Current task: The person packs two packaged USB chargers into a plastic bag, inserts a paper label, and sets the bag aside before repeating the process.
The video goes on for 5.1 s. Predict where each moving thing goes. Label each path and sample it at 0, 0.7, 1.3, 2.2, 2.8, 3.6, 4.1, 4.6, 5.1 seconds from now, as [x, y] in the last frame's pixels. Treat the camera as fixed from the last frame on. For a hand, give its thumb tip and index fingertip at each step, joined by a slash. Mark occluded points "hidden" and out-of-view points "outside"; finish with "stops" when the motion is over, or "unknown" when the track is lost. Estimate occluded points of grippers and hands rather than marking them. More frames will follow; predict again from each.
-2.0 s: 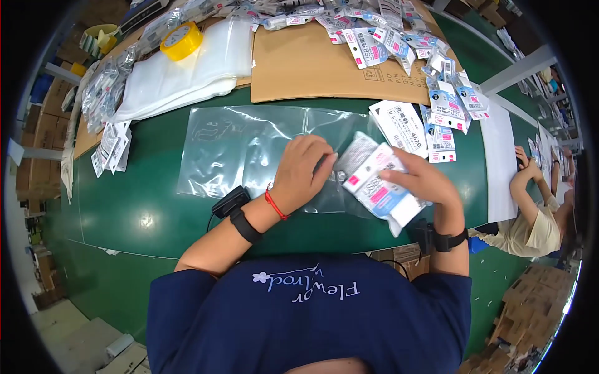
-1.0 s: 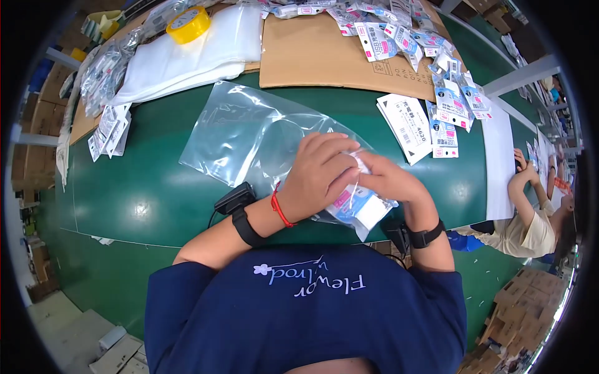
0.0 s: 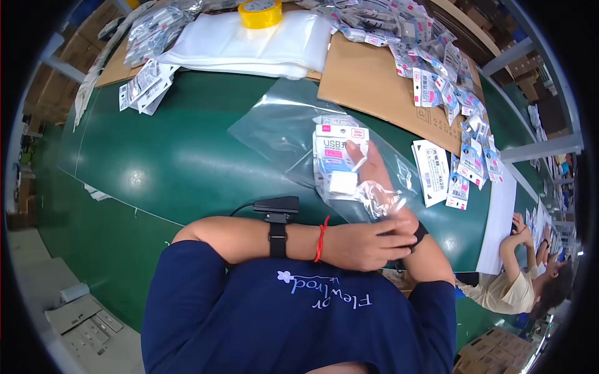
clear plastic bag: [323, 154] [314, 163] [307, 158] [328, 179] [328, 179] [328, 179] [328, 179] [328, 179] [324, 174]
bunch of packaged USB chargers: [340, 159] [274, 133] stops
packaged USB charger: hidden hidden hidden [466, 172] [449, 146] [363, 140] [411, 169] [390, 182] [467, 197]
packaged USB charger: hidden hidden hidden hidden [476, 185] [465, 175] [424, 146] [395, 146] [445, 193]
left hand: [379, 260]/[379, 254] [377, 280]/[381, 273] [388, 235]/[401, 217] [321, 189]/[331, 152] [398, 192]/[405, 143] [338, 141]/[343, 131] [385, 163]/[388, 143] [375, 168]/[374, 152] [378, 215]/[375, 208]
right hand: [349, 145]/[344, 139] [293, 141]/[297, 130] [293, 138]/[293, 142] [446, 184]/[446, 174] [434, 159]/[436, 150] [453, 179]/[473, 181] [424, 178]/[421, 152] [393, 173]/[401, 151] [477, 195]/[474, 183]

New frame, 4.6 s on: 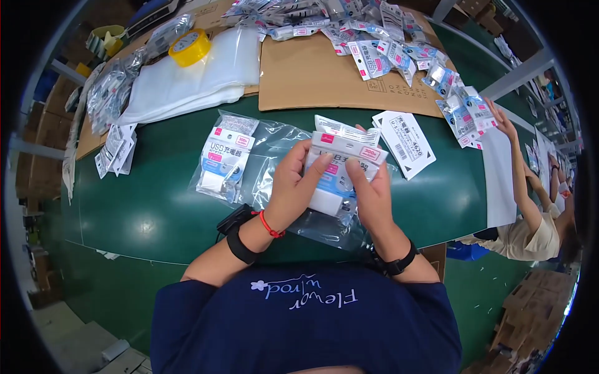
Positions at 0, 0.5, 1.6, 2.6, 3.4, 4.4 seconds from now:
clear plastic bag: [271, 173] [296, 180] [270, 175] [246, 173] [285, 185] [285, 185]
packaged USB charger: [339, 173] [445, 158] [288, 181] [234, 146] [215, 147] [215, 147]
packaged USB charger: [346, 131] [428, 159] hidden hidden hidden hidden
packaged USB charger: hidden hidden hidden hidden [386, 57] [251, 128]
packaged USB charger: [370, 59] [370, 59] [370, 59] [370, 59] [370, 59] [347, 75]
left hand: [331, 161]/[328, 144] [357, 205]/[351, 199] [370, 239]/[370, 233] [352, 232]/[359, 213] [316, 198]/[323, 160] [241, 120]/[256, 107]
right hand: [351, 160]/[356, 133] [461, 151]/[455, 138] [288, 161]/[283, 154] [270, 148]/[264, 145] [393, 76]/[402, 58] [357, 94]/[347, 77]

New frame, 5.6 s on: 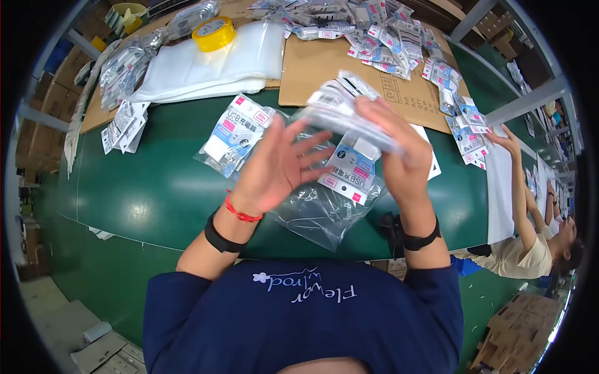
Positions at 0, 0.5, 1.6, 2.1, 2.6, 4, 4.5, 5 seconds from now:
clear plastic bag: [299, 192] [299, 192] [299, 192] [299, 192] [314, 171] [306, 180] [310, 174] [292, 169]
packaged USB charger: [348, 126] [279, 153] [287, 96] [423, 160] [425, 178] [404, 187] [366, 179] [324, 171]
packaged USB charger: [352, 168] [350, 168] [309, 155] [445, 151] [446, 173] [421, 223] [378, 238] [351, 199]
packaged USB charger: [344, 93] [286, 194] hidden hidden hidden hidden hidden hidden
left hand: [297, 128]/[308, 117] [262, 137]/[266, 107] [294, 128]/[289, 97] [340, 197]/[326, 181] [350, 208]/[346, 204] [348, 221]/[342, 214] [358, 214]/[356, 211] [355, 254]/[360, 251]
right hand: [362, 144]/[356, 122] [365, 153]/[365, 122] [364, 152]/[366, 124] [462, 142]/[453, 130] [456, 165]/[449, 152] [427, 213]/[422, 193] [371, 221]/[361, 202] [355, 190]/[345, 175]

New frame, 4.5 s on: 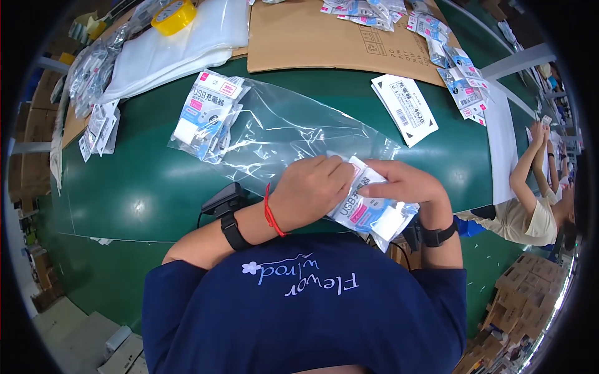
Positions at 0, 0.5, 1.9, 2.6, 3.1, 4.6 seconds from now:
clear plastic bag: [285, 140] [265, 138] [270, 132] [277, 149] stops
packaged USB charger: [354, 140] [306, 136] hidden hidden hidden hidden
packaged USB charger: [373, 204] [340, 163] [248, 133] stops
packaged USB charger: hidden hidden hidden hidden [384, 27] [305, 74]
left hand: [348, 179]/[345, 176] [350, 224]/[355, 220] [331, 193]/[339, 148] [317, 182]/[312, 137] [324, 177]/[320, 133] [274, 95]/[290, 79]
right hand: [364, 186]/[352, 165] [342, 153]/[330, 137] [337, 155]/[326, 148] [430, 83]/[431, 59] [401, 56]/[390, 36] [364, 75]/[371, 51]

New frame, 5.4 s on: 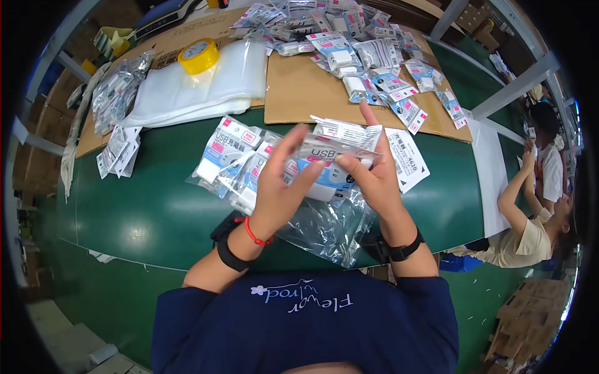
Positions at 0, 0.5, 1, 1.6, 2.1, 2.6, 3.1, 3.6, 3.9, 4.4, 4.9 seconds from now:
clear plastic bag: [285, 196] [285, 196] [285, 196] [291, 191] [292, 187] [289, 181] [286, 181] [285, 181] [285, 187] [298, 191] [298, 191]
packaged USB charger: [328, 168] [329, 173] [335, 177] [392, 210] [362, 230] [292, 185] [284, 179] [266, 173] [270, 169] stops
packaged USB charger: [348, 133] [340, 130] [343, 133] [377, 184] hidden hidden hidden hidden hidden hidden hidden
left hand: [317, 161]/[308, 137] [324, 163]/[321, 143] [327, 166]/[320, 148] [341, 218]/[336, 211] [347, 223]/[349, 221] [349, 242]/[361, 230] [354, 250]/[366, 238] [360, 250]/[366, 241] [304, 204]/[296, 178] [293, 206]/[287, 161] [290, 207]/[287, 163]
right hand: [343, 155]/[362, 108] [348, 148]/[351, 120] [355, 160]/[352, 137] [403, 188]/[393, 178] [353, 213]/[340, 199] [313, 176]/[309, 163] [303, 177]/[297, 177] [297, 172]/[298, 182] [330, 201]/[323, 199] [419, 341]/[397, 338] [401, 172]/[402, 160]

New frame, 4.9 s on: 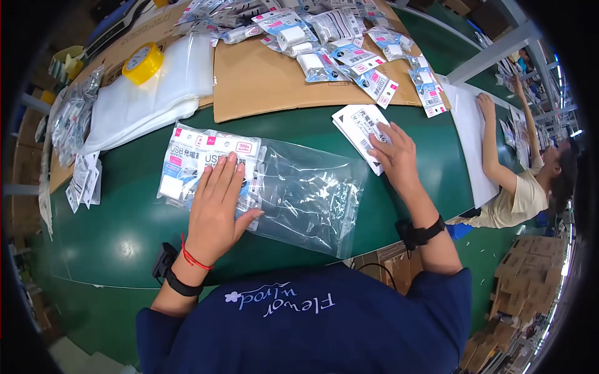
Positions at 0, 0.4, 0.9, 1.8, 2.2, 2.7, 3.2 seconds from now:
clear plastic bag: [267, 187] [267, 187] [267, 187] [270, 188] [262, 185] [258, 173] [265, 161]
white paper label: [367, 134] [382, 114] [286, 156] [342, 196] [293, 181] [236, 164] [227, 153]
left hand: [256, 210]/[243, 165] [255, 217]/[241, 169] [249, 170]/[258, 152] [182, 177]/[183, 163] [175, 187]/[177, 174] [158, 172]/[160, 161] [172, 156]/[182, 145]
right hand: [375, 151]/[374, 137] [393, 137]/[393, 124] [344, 159]/[344, 146] [377, 199]/[376, 200] [331, 186]/[328, 187] [281, 176]/[279, 175] [271, 165]/[270, 163]

